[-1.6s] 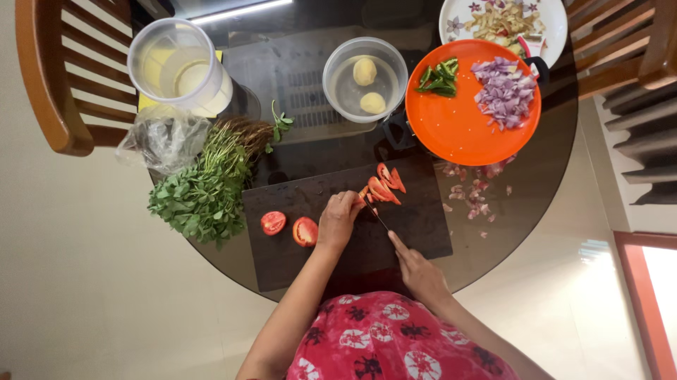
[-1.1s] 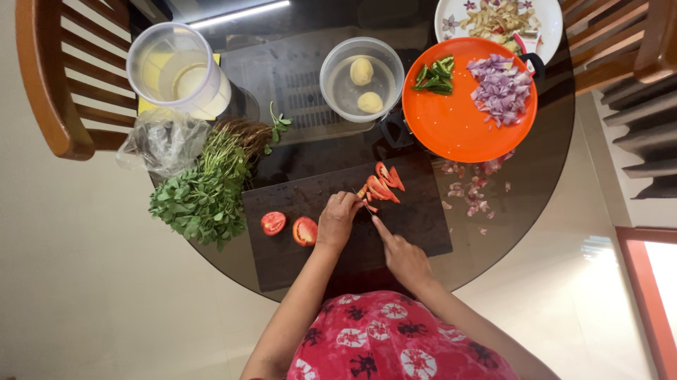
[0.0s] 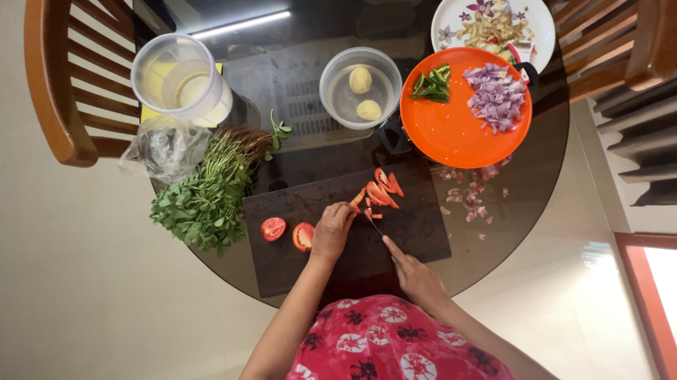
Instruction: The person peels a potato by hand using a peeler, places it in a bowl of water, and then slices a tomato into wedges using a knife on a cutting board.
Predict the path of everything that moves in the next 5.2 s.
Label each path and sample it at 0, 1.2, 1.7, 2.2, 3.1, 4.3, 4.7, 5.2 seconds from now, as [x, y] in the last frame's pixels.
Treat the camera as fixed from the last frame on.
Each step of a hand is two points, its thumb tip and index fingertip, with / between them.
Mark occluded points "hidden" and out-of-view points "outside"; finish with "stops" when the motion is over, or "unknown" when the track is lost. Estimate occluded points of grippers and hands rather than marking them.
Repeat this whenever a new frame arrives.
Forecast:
pink-handled knife: [380, 233] [365, 225] [357, 216] [377, 236] [437, 222] [419, 210] [422, 232] [427, 237]
bunch of tomato slices: [353, 208] [350, 208] [350, 209] [353, 209] [389, 211] hidden hidden hidden
bunch of tomato slices: [379, 194] [379, 194] [379, 194] [379, 194] [403, 195] [391, 213] stops
left hand: [354, 213]/[351, 208] [350, 211]/[347, 210] [352, 212]/[345, 207] [351, 211]/[349, 206] [390, 188]/[390, 182] [378, 219]/[374, 211] stops
right hand: [394, 262]/[387, 235] [382, 255]/[372, 227] [372, 243]/[363, 217] [393, 264]/[387, 237] [437, 242]/[443, 226] [417, 227]/[423, 209] [426, 248]/[425, 231] [435, 256]/[435, 237]

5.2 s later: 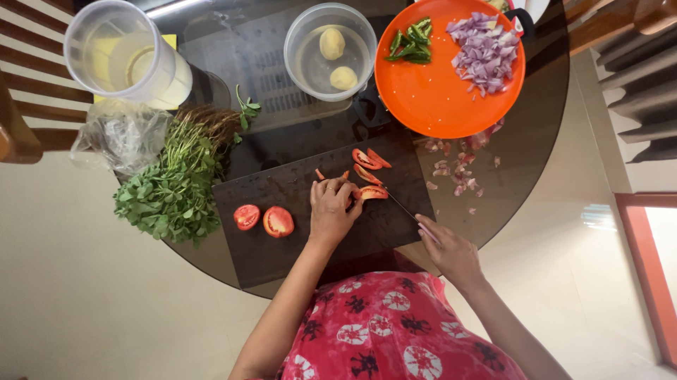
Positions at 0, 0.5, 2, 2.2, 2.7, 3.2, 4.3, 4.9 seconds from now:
pink-handled knife: [413, 215] [405, 221] [394, 190] [378, 181] [375, 176] [378, 176] [400, 202] [389, 198]
left hand: [359, 200]/[355, 190] [360, 200]/[355, 188] [356, 199]/[350, 190] [353, 201]/[350, 192] [350, 204]/[348, 189] [355, 203]/[354, 189] [373, 191]/[369, 174] [372, 189]/[370, 177]
right hand: [421, 235]/[420, 215] [417, 239]/[412, 222] [394, 214]/[400, 192] [378, 206]/[384, 183] [378, 203]/[377, 186] [378, 198]/[383, 178] [407, 226]/[406, 204] [396, 227]/[394, 202]

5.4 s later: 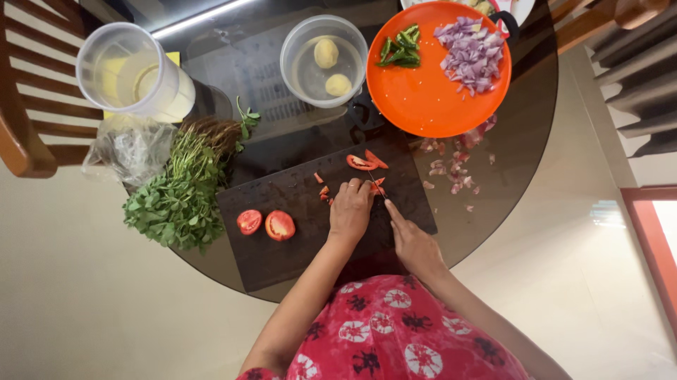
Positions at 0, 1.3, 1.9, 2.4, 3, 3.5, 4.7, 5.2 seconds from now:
pink-handled knife: [382, 194] [395, 216] [385, 211] [376, 192] [370, 197] [383, 213] [353, 228] [339, 233]
bunch of tomato slices: [376, 188] [375, 190] [373, 191] [373, 189] [365, 196] [365, 194] [354, 207] [354, 207]
left hand: [372, 195]/[368, 183] [370, 196]/[367, 183] [368, 200]/[366, 193] [369, 201]/[367, 192] [364, 198]/[358, 195] [364, 200]/[357, 195] [354, 170]/[380, 151] [364, 172]/[371, 160]
right hand: [393, 228]/[390, 202] [407, 246]/[403, 219] [399, 244]/[393, 214] [388, 223]/[382, 197] [384, 226]/[378, 200] [395, 245]/[391, 218] [370, 249]/[361, 227] [357, 250]/[344, 229]

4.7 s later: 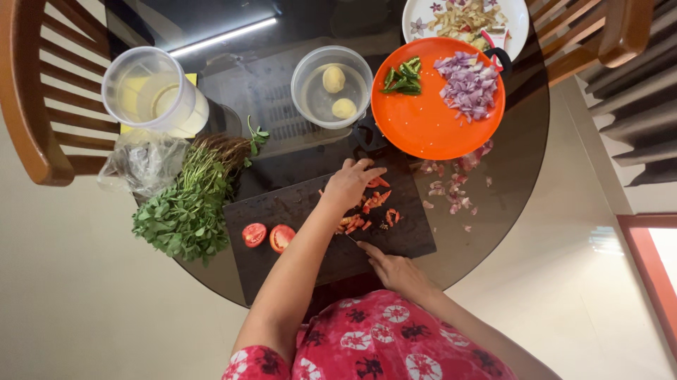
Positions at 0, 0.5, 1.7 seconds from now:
pink-handled knife: [355, 241] [341, 245] [383, 216]
bunch of tomato slices: [357, 221] [357, 221] [393, 205]
pair of tomato wedges: [374, 180] [373, 181] [308, 196]
left hand: [357, 185]/[382, 168] [367, 188]/[374, 176] [312, 206]/[303, 200]
right hand: [372, 262]/[363, 240] [359, 262]/[347, 241] [393, 245]/[392, 221]

